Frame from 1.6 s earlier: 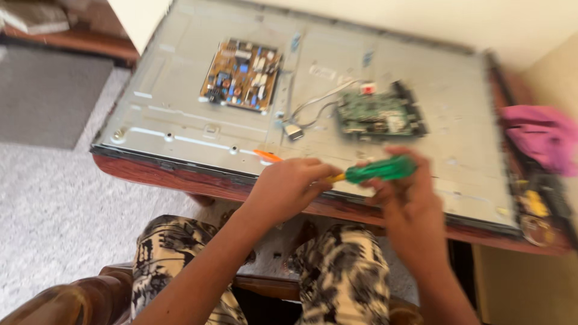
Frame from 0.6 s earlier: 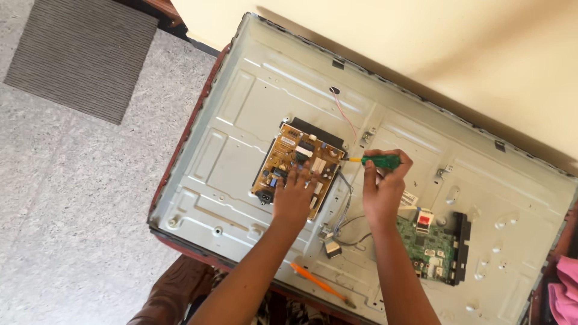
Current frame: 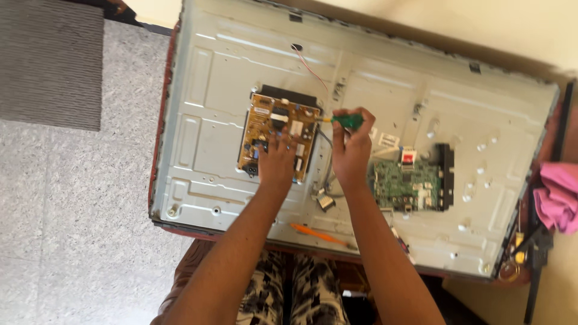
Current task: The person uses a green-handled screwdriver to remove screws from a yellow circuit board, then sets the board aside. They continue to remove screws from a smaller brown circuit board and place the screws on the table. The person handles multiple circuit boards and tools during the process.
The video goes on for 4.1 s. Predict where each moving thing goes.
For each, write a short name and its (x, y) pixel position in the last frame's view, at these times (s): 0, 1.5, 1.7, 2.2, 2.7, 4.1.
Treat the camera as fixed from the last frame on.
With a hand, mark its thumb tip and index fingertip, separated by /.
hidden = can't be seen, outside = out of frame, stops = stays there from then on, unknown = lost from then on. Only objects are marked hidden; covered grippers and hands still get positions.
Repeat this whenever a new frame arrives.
green-handled screwdriver: (340, 120) (330, 118) (331, 118) (331, 118) (331, 112) (326, 114)
left hand: (290, 158)/(296, 131) (286, 168)/(293, 136) (287, 167)/(293, 137) (287, 167)/(294, 138) (288, 169)/(294, 139) (324, 123)/(325, 109)
right hand: (337, 121)/(353, 111) (327, 120)/(336, 109) (327, 119)/(337, 109) (329, 119)/(339, 108) (321, 116)/(336, 101) (324, 118)/(326, 97)

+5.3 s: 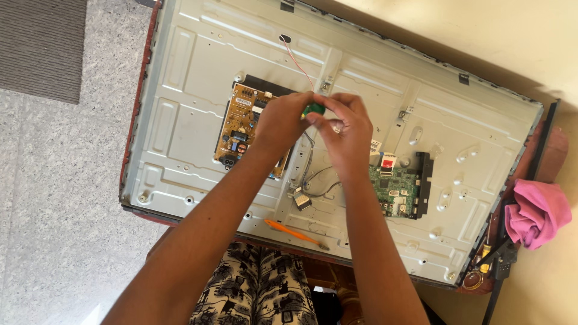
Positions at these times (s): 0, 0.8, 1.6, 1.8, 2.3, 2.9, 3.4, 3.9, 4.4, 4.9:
green-handled screwdriver: (312, 110) (310, 109) (304, 107) (296, 102) (228, 110) (199, 95) (213, 80) stops
left hand: (313, 119)/(313, 106) (320, 118)/(315, 102) (310, 117)/(309, 99) (306, 114)/(305, 101) (244, 113)/(243, 104) (213, 101)/(209, 90) (220, 92)/(216, 81) stops
right hand: (311, 116)/(317, 95) (314, 111)/(315, 93) (311, 107)/(305, 93) (338, 102)/(334, 90) (301, 119)/(306, 114) (297, 103)/(297, 106) (190, 89)/(196, 68) (201, 90)/(204, 69) stops

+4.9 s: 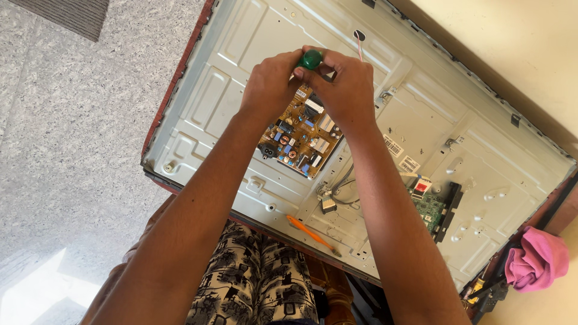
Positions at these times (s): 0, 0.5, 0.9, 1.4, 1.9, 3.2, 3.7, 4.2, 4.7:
green-handled screwdriver: (309, 61) (310, 60) (306, 63) (307, 71) (306, 62) (300, 67) (311, 67) (293, 66) (308, 72)
left hand: (304, 73)/(304, 59) (304, 74)/(305, 57) (308, 80)/(311, 56) (302, 80)/(309, 61) (306, 74)/(310, 53) (310, 77)/(288, 61) (311, 89)/(307, 67) (308, 66)/(296, 65) (301, 75)/(301, 64)
right hand: (296, 71)/(305, 50) (296, 67)/(307, 48) (296, 72)/(301, 51) (301, 78)/(304, 55) (305, 75)/(309, 43) (305, 66)/(311, 55) (303, 76)/(313, 47) (288, 83)/(306, 63) (288, 73)/(285, 58)

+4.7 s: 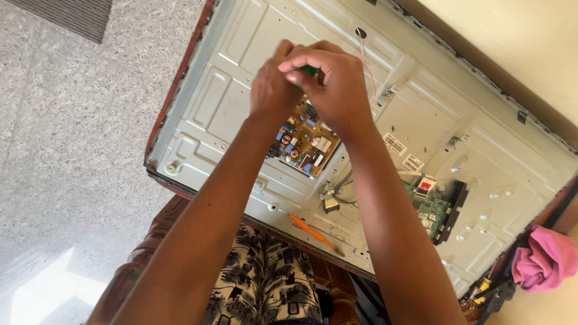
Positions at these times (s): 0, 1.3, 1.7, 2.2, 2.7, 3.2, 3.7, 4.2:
green-handled screwdriver: (308, 70) (226, 91) (229, 90) (230, 94) (283, 87) (359, 112) (426, 111) (415, 132)
left hand: (301, 73)/(301, 62) (249, 99)/(239, 88) (251, 98)/(241, 87) (254, 98)/(244, 84) (303, 97)/(296, 82) (367, 124)/(364, 107) (433, 119)/(426, 102) (414, 145)/(413, 131)
right hand: (286, 74)/(282, 57) (296, 78)/(297, 80) (299, 78)/(297, 79) (293, 79)/(290, 77) (264, 225)/(259, 225) (376, 236)/(378, 232) (406, 230)/(412, 228) (421, 228)/(425, 226)

